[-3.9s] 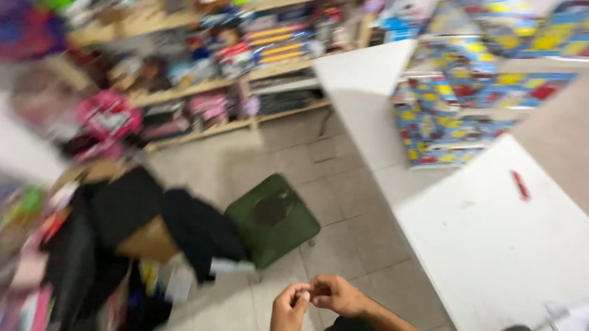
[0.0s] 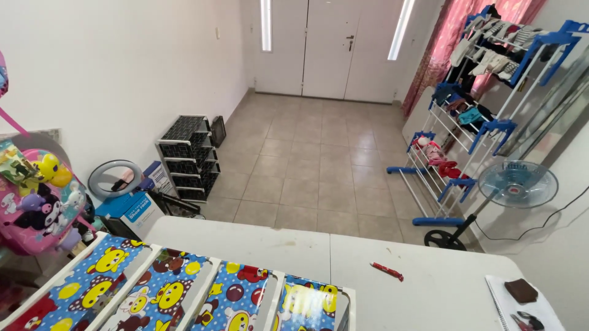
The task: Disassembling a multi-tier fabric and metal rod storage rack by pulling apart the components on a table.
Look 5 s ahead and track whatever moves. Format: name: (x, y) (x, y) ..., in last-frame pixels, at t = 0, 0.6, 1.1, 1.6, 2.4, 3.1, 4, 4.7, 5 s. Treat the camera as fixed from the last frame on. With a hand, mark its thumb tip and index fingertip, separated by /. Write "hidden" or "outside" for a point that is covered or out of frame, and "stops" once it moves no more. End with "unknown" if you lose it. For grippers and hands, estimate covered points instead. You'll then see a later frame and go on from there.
cartoon-print fabric storage rack: (184, 294) (184, 294) (191, 319) (183, 325) outside outside (186, 328) stops
small cartoon-print fabric sleeve: (308, 308) (308, 308) (304, 330) outside outside stops

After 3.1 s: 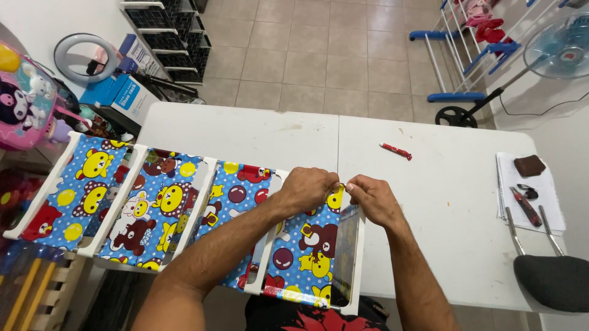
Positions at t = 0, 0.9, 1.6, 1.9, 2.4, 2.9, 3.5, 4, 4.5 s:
cartoon-print fabric storage rack: (193, 219) (194, 216) (195, 217) (196, 217) (198, 216) (194, 220) (203, 180) (246, 194) (239, 185)
fabric shelf with white end brackets: (349, 253) (350, 249) (352, 249) (353, 253) (354, 251) (352, 252) (357, 199) (363, 207) (353, 189)
small cartoon-print fabric sleeve: hidden hidden hidden hidden hidden hidden (313, 252) (315, 266) (308, 261)
small cartoon-print fabric sleeve: (306, 248) (306, 244) (306, 245) (306, 247) (306, 245) (304, 241) (310, 175) (328, 137) (323, 129)
left hand: (339, 181)/(333, 188) (355, 186)/(349, 195) (355, 185)/(342, 197) (351, 188)/(340, 198) (359, 195)/(352, 180) (261, 286)/(267, 275) (301, 198)/(302, 198) (292, 288)/(280, 269) (286, 266)/(278, 253)
right hand: (350, 187)/(345, 194) (357, 177)/(350, 195) (356, 181)/(355, 205) (358, 183)/(357, 206) (376, 185)/(359, 194) (349, 267)/(350, 253) (334, 255)/(343, 259) (352, 251)/(358, 262) (344, 212)/(347, 220)

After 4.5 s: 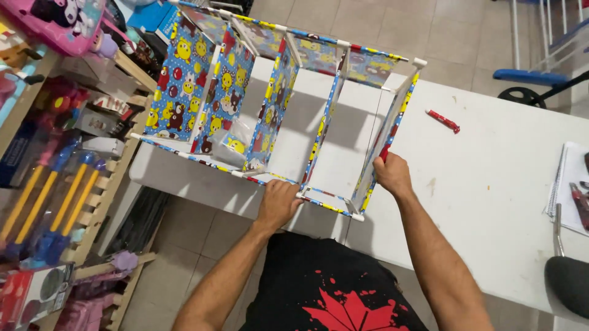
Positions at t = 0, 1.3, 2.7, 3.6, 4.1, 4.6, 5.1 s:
cartoon-print fabric storage rack: (271, 115) (270, 115) (268, 114) (269, 114) (268, 112) (248, 106) (267, 67)
fabric shelf with white end brackets: (388, 138) (384, 142) (384, 147) (386, 145) (385, 147) (385, 144) (410, 124)
small cartoon-print fabric sleeve: (327, 202) hidden hidden hidden (333, 206) (328, 177) (375, 109)
small cartoon-print fabric sleeve: (370, 66) (368, 86) (367, 93) (368, 87) (367, 87) (364, 87) hidden
left hand: (305, 202)/(299, 190) (351, 216)/(343, 216) (357, 222)/(345, 222) (352, 217)/(343, 223) (321, 214)/(328, 201) (332, 144)/(333, 139) (385, 126)/(388, 113)
right hand: (374, 161)/(375, 170) (346, 222)/(353, 218) (348, 220)/(355, 224) (351, 225)/(356, 224) (350, 225)/(357, 220) (378, 188)/(401, 172) (363, 184)/(370, 175)

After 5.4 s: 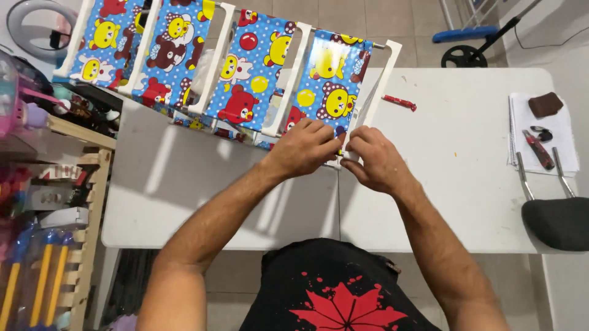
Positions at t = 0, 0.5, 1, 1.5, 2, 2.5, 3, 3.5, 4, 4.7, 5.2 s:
cartoon-print fabric storage rack: (216, 74) (197, 117) (186, 118) (166, 116) (175, 107) (182, 109) (182, 109) (182, 109) (182, 109) (182, 109) (188, 119)
fabric shelf with white end brackets: (373, 101) (348, 102) (339, 105) (382, 124) (411, 196) (379, 230) (392, 251) (413, 233) (431, 182) (443, 185) (443, 185)
small cartoon-print fabric sleeve: (329, 87) (305, 97) (297, 98) (285, 101) (296, 102) (297, 102) (297, 102) (297, 102) (297, 102) (297, 102) (303, 114)
small cartoon-print fabric sleeve: hidden hidden hidden hidden hidden (304, 163) (304, 163) (304, 163) (304, 163) (304, 163) (291, 192)
left hand: (338, 157)/(341, 143) (342, 163)/(336, 158) (333, 171)/(324, 166) (318, 171)/(310, 166) (331, 162)/(333, 160) (293, 218)/(309, 197) (321, 258)/(340, 255) (347, 193)/(338, 174) (376, 242)/(374, 228) (277, 176)/(284, 163) (256, 169)/(254, 168)
right hand: (345, 162)/(349, 152) (333, 170)/(344, 160) (326, 173)/(340, 166) (391, 182)/(403, 171) (500, 176)/(491, 177) (490, 204)/(470, 212) (447, 250)/(452, 234) (489, 247)/(488, 244) (469, 238)/(462, 241) (384, 197)/(384, 194) (275, 184)/(265, 166)

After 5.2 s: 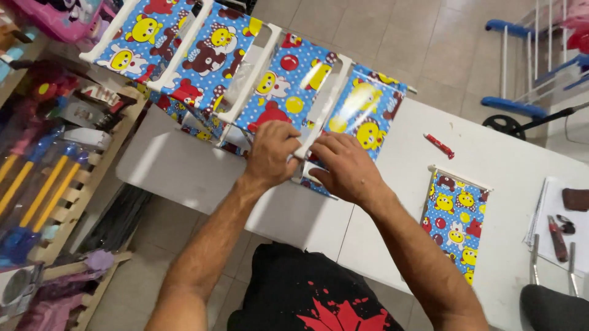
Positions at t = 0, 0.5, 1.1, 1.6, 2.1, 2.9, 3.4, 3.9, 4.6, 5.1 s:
cartoon-print fabric storage rack: (244, 83) (249, 101) (244, 98) (221, 78) (239, 111) (239, 111) (239, 111) (239, 111) (222, 105) (260, 106)
small cartoon-print fabric sleeve: (364, 115) (335, 154) (341, 164) (393, 215) (365, 273) (369, 252) (382, 246) (409, 242) stops
small cartoon-print fabric sleeve: (315, 186) hidden hidden (313, 178) (313, 178) (313, 178) (313, 178) (313, 178) (313, 177) (322, 199)
left hand: (297, 150)/(296, 148) (279, 180)/(279, 169) (302, 153)/(313, 134) (297, 146)/(308, 127) (293, 196)/(295, 193) (357, 249)/(357, 245) (368, 247)/(366, 244) (384, 236)/(376, 232) (283, 184)/(270, 182) (305, 155)/(300, 139)
right hand: (312, 170)/(311, 149) (380, 174)/(384, 175) (357, 159)/(344, 174) (406, 215)/(398, 220) (373, 272)/(380, 261) (400, 270)/(402, 273) (432, 278)/(429, 282) (419, 277)/(417, 283) (336, 221)/(336, 223) (335, 225)/(342, 202)

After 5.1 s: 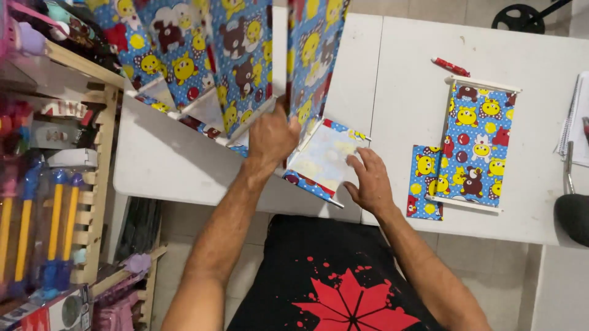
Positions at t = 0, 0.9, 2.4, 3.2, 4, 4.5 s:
cartoon-print fabric storage rack: (230, 74) (277, 68) (258, 55) (260, 73) stops
small cartoon-print fabric sleeve: (327, 158) (341, 178) (368, 187) (395, 200) (433, 197) (414, 194)
left hand: (296, 121)/(286, 102) (317, 142)/(316, 126) (274, 139)/(271, 137) (391, 196)/(391, 192) (434, 185)/(445, 183) (411, 186)/(419, 175)
right hand: (346, 183)/(349, 158) (346, 180)/(343, 179) (372, 190)/(368, 185) (414, 193)/(411, 189) (450, 195)/(449, 202) (465, 193)/(452, 200)

